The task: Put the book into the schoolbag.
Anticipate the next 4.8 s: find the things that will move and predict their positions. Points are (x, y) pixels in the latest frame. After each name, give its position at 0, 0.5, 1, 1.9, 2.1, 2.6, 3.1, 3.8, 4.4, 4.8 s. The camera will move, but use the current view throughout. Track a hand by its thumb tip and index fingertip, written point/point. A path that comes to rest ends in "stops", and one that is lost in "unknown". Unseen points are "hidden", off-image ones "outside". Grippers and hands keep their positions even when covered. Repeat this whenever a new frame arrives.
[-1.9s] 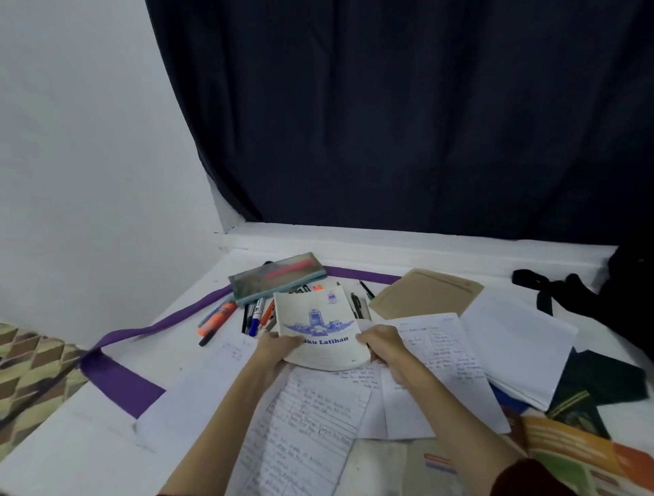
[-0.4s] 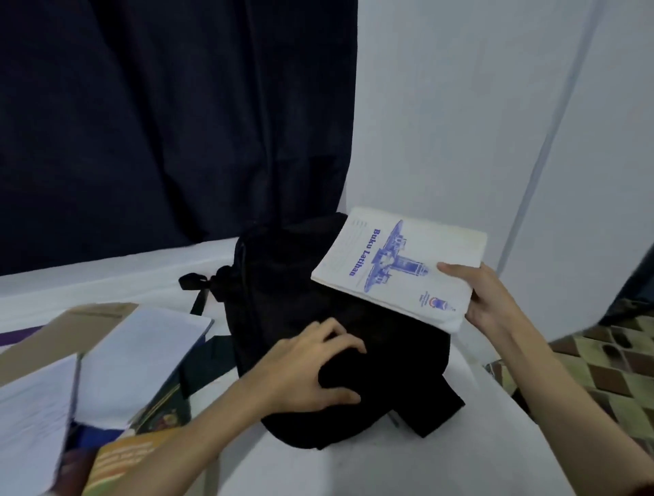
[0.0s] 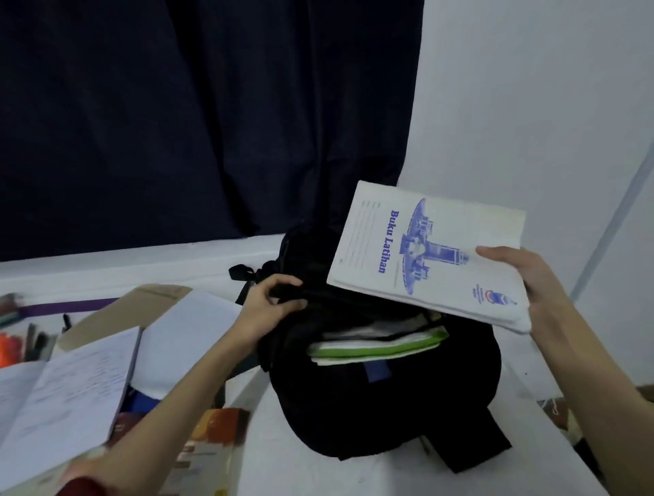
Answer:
white Buku Latihan exercise book: (429, 253) (399, 305) (356, 273) (343, 271) (339, 267) (342, 263) hidden hidden hidden hidden
brown exercise book: (46, 409) (46, 409) (46, 409) (46, 409) (46, 409) (46, 409) (46, 409) (43, 421) (101, 307) (144, 313)
black backpack: (378, 358) (373, 346) (374, 325) (376, 313) (377, 314) (376, 320) (381, 317) stops
left hand: (305, 304)/(304, 285) (266, 187)/(267, 173) (304, 131)/(312, 123) (316, 117)/(323, 110) (317, 119)/(323, 112) (313, 128)/(319, 122) (236, 271)/(248, 264) (51, 396)/(65, 371) (24, 273)/(52, 277) (116, 308)/(112, 298)
right hand: (473, 251)/(458, 240) (432, 294)/(416, 289) (355, 290)/(356, 300) (354, 282)/(346, 274) (356, 277)/(351, 270) (350, 279)/(356, 282) (267, 242)/(270, 266) (96, 363)/(97, 349) (154, 274)/(145, 254) (153, 279)/(146, 274)

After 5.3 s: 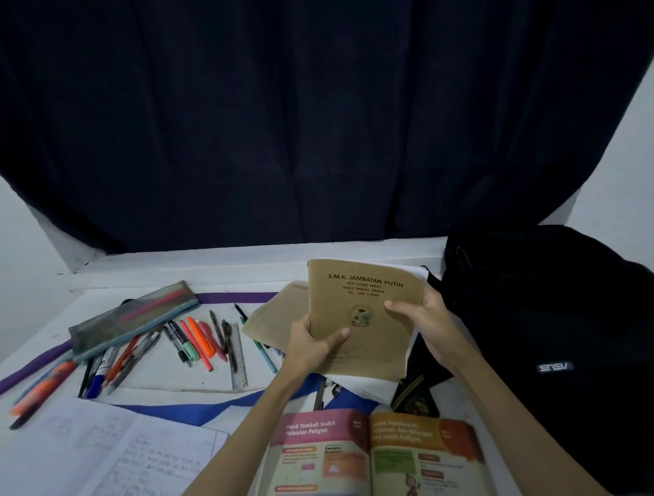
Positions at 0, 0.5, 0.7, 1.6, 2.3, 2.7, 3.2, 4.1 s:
brown exercise book: (363, 320) (464, 297) (623, 320) outside outside outside (653, 290) outside
black backpack: (552, 332) (552, 332) (552, 332) (547, 367) (558, 327) (572, 332) (582, 333) (600, 334)
left hand: (351, 330)/(332, 310) (415, 292)/(426, 264) (501, 292)/(520, 234) (535, 297)/(551, 290) (610, 143)/(635, 132) (629, 149)/outside (645, 145)/outside (611, 158)/(636, 147)
right hand: (384, 302)/(384, 278) (474, 304)/(464, 278) (575, 311)/(567, 269) outside (614, 296)/(625, 280) (577, 318)/(568, 307) (577, 303)/(595, 299) (586, 281)/(591, 304)

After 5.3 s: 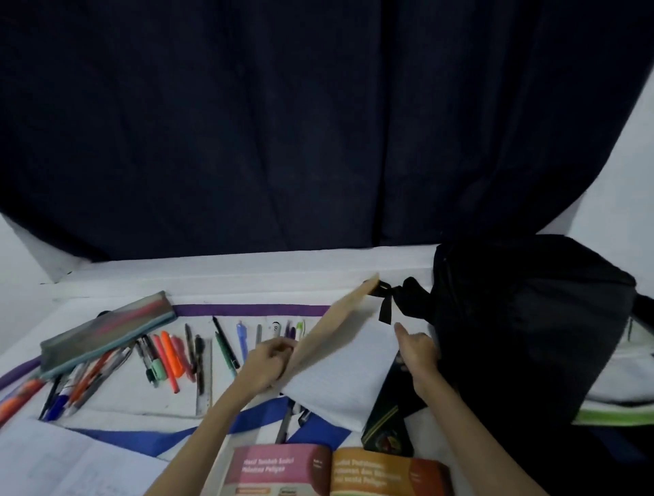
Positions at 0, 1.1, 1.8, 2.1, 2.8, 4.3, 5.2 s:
brown exercise book: (337, 353) (376, 335) outside outside outside (599, 311) (566, 303)
black backpack: (547, 353) (547, 353) (580, 410) (549, 385) (539, 360) (543, 345) (540, 342)
left hand: (283, 351)/(297, 350) (348, 312)/(360, 298) (651, 372)/(603, 321) (569, 361)/(532, 305) (529, 214)/(564, 183) outside outside
right hand: (394, 324)/(397, 346) (410, 321)/(418, 292) outside outside outside (648, 339)/(642, 319) (580, 322)/(582, 313)

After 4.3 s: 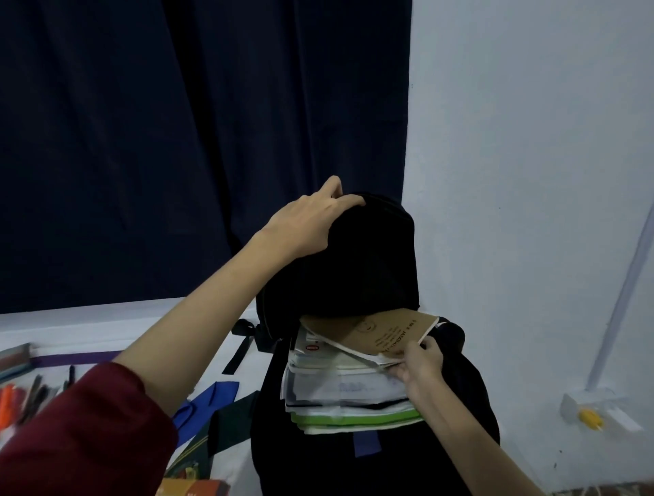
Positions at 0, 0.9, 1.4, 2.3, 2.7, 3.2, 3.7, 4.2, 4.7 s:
brown exercise book: (370, 331) (352, 327) (346, 322) hidden hidden hidden hidden hidden hidden
black backpack: (363, 368) (357, 352) (349, 330) (344, 353) outside stops
left hand: (339, 221)/(363, 192) (354, 218)/(378, 192) (352, 212)/(378, 188) (301, 264)/(326, 238) (134, 421)/(143, 384) outside outside outside outside
right hand: (400, 352)/(401, 336) (359, 342)/(366, 335) (354, 338)/(376, 326) (374, 296)/(389, 300) (215, 339)/(224, 344) outside outside outside outside

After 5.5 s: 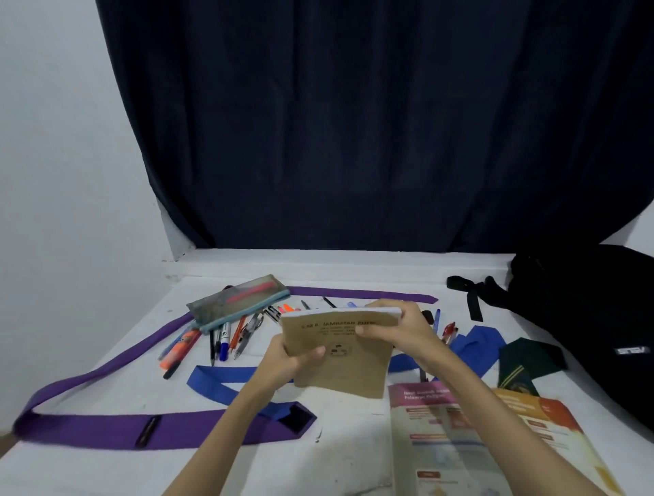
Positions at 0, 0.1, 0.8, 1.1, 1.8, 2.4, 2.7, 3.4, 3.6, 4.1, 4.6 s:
brown exercise book: (340, 351) (339, 348) (342, 345) (398, 320) outside outside outside outside outside outside outside
black backpack: (591, 322) (591, 322) (591, 322) (591, 322) (591, 322) outside outside outside outside outside outside
left hand: (326, 346)/(323, 331) (326, 342)/(323, 329) (313, 364)/(316, 340) (338, 322)/(348, 297) outside (635, 322)/(648, 318) (575, 240)/(602, 235) outside outside outside outside
right hand: (353, 326)/(356, 316) (356, 315)/(363, 305) (366, 333)/(369, 314) (428, 306)/(446, 272) outside outside outside outside outside (634, 286)/(627, 293) (653, 290)/outside

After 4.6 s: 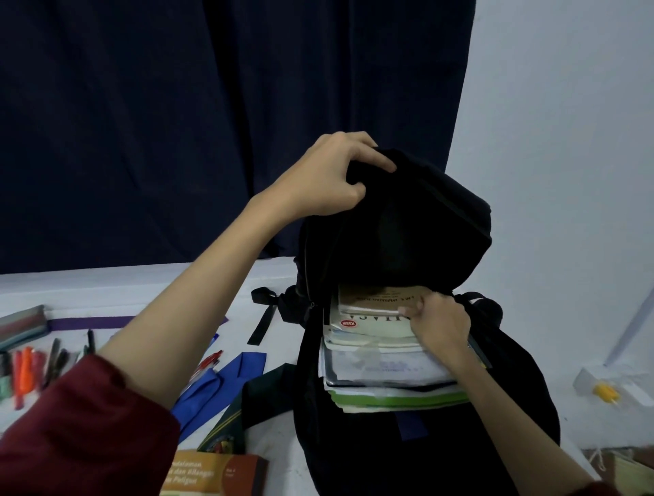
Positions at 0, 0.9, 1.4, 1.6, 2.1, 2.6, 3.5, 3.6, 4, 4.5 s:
colourful Matematik textbook: (213, 475) (213, 475) outside outside (162, 458) (187, 414) (245, 423) (249, 420) (272, 373) (425, 340)
black backpack: (414, 343) (397, 417) (327, 460) stops
left hand: (352, 183)/(396, 169) (303, 352)/(327, 332) outside/(138, 442) (136, 490)/(139, 427) (33, 466)/(43, 438) (101, 383)/(87, 394) (186, 418)/(185, 349) (197, 415)/(205, 369) (210, 357)/(211, 340) (357, 450)/(367, 409)
right hand: (402, 301)/(426, 317) (361, 387)/(368, 408) outside outside/(250, 495) (201, 452)/(198, 439) (199, 423)/(191, 420) (202, 471)/(190, 447) (203, 454)/(193, 439) (261, 407)/(262, 377) (458, 388)/(460, 353)

